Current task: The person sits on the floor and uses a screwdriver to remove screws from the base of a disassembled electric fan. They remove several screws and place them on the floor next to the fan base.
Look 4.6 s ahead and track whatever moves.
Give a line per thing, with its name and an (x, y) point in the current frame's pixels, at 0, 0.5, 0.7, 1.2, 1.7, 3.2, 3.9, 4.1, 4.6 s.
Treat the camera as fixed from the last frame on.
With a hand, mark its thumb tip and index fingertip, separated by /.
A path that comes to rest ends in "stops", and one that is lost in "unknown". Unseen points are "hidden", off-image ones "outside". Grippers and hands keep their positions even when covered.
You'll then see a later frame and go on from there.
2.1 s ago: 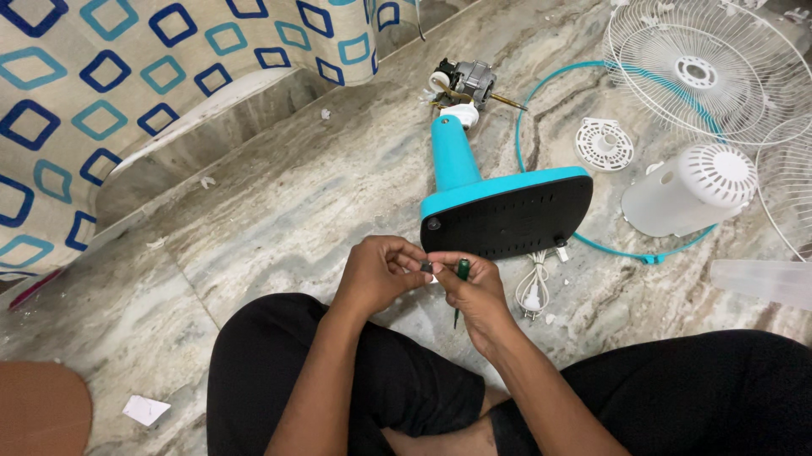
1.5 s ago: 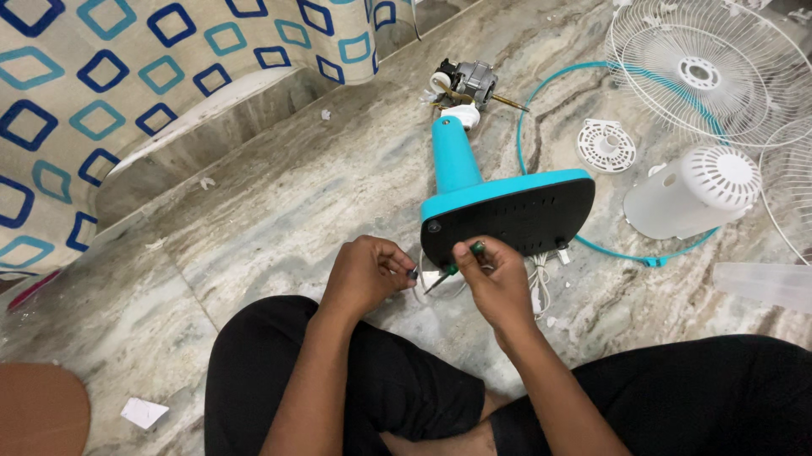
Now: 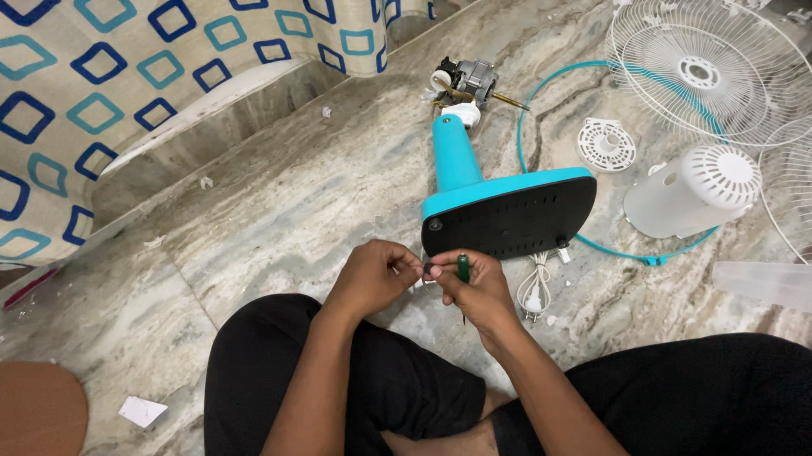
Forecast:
small silver screw: hidden (432, 262) (433, 261) (434, 261) (431, 263) (418, 271) (427, 272) stops
left hand: (418, 274)/(419, 272) (425, 270)/(425, 267) (423, 272)/(427, 264) (426, 268)/(427, 263) (436, 279)/(436, 255) (417, 280)/(420, 268) (429, 281)/(429, 267) (428, 281)/(427, 268) (422, 285)/(424, 267)

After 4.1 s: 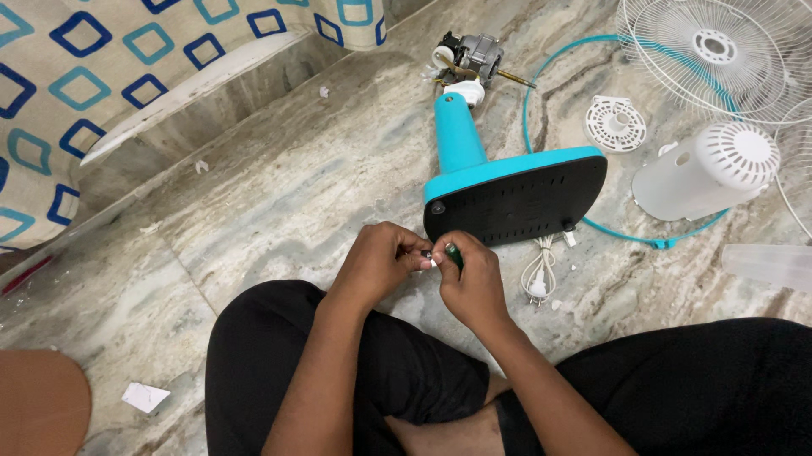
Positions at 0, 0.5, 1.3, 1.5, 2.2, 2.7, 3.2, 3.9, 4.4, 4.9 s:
green-handled screwdriver: (454, 256) (464, 256) (460, 264) (462, 262) (431, 257) (399, 262) (396, 260) (395, 266) (402, 263) (422, 253)
small black rubber foot: (425, 255) (421, 256) (421, 250) (412, 248) (381, 239) (361, 236) (365, 242) (362, 238) stops
left hand: (430, 265)/(429, 252) (424, 269)/(426, 251) (425, 261)/(422, 252) (421, 261)/(419, 249) (384, 253)/(388, 244) (364, 250)/(367, 241) (365, 259)/(372, 250) (364, 256)/(364, 238) (363, 248)/(367, 232) (356, 243)/(368, 231)
right hand: (442, 255)/(440, 253) (437, 252)/(437, 259) (432, 252)/(428, 254) (425, 250)/(428, 253) (399, 244)/(401, 242) (384, 265)/(388, 259) (385, 262)/(386, 251) (385, 266)/(386, 256) (394, 266)/(393, 255) (407, 252)/(414, 253)

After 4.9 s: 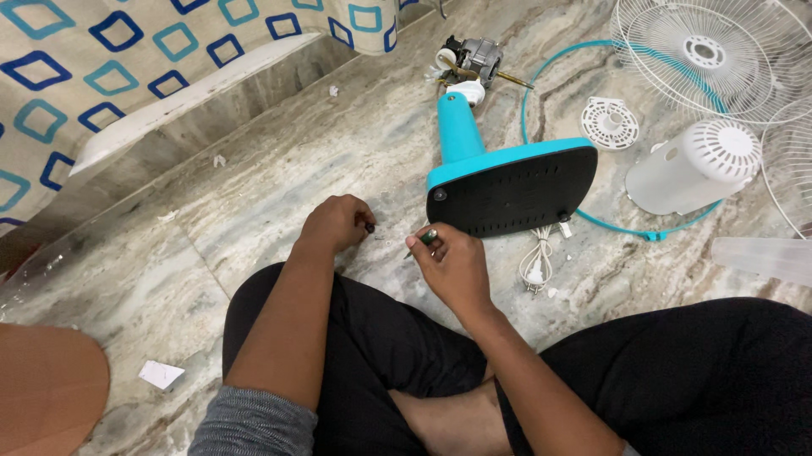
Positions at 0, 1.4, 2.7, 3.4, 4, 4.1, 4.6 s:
green-handled screwdriver: (424, 242) (463, 235) stops
left hand: (360, 236)/(371, 224) (435, 200)/(437, 157) (440, 199)/(441, 163) stops
right hand: (409, 241)/(416, 242) (468, 245)/(463, 239) (463, 242)/(451, 247) (464, 243)/(453, 246) (464, 241)/(452, 248) (463, 241)/(451, 248) (458, 241)/(457, 236)

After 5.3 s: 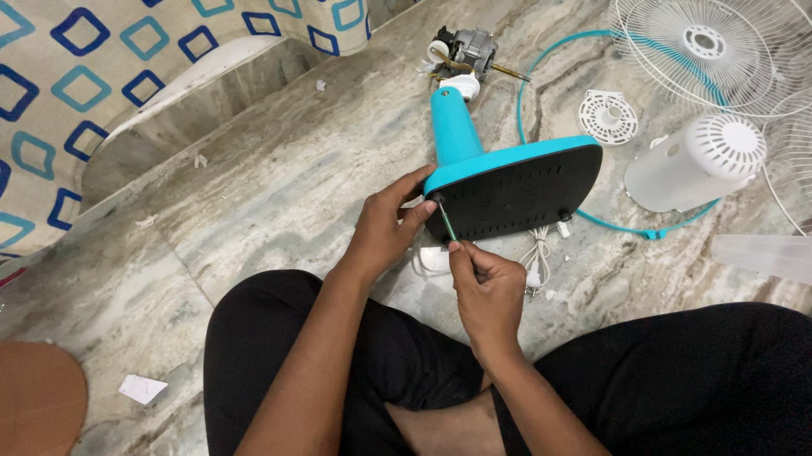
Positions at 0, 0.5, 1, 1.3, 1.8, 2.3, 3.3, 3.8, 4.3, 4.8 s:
right hand: (453, 247)/(442, 246) (454, 247)/(461, 234) (456, 244)/(469, 228) (461, 243)/(464, 224) (458, 251)/(451, 238) (453, 247)/(460, 240) (456, 253)/(453, 230) (447, 251)/(470, 239) (459, 247)/(470, 248) (458, 250)/(458, 246)

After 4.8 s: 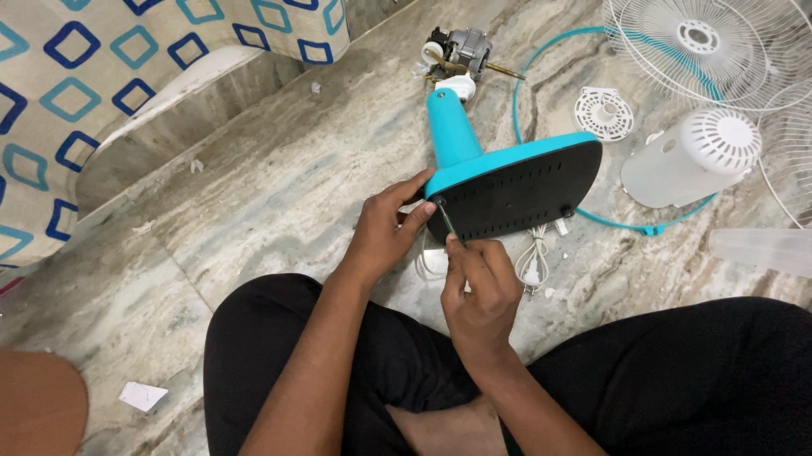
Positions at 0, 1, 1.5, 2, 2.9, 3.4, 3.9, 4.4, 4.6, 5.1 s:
right hand: (452, 248)/(452, 244) (455, 251)/(457, 244) (445, 250)/(462, 239) (455, 249)/(462, 243) (456, 249)/(463, 246) (456, 254)/(458, 243) (461, 258)/(453, 244) (462, 250)/(465, 232) (462, 249)/(472, 231) (447, 254)/(458, 243)

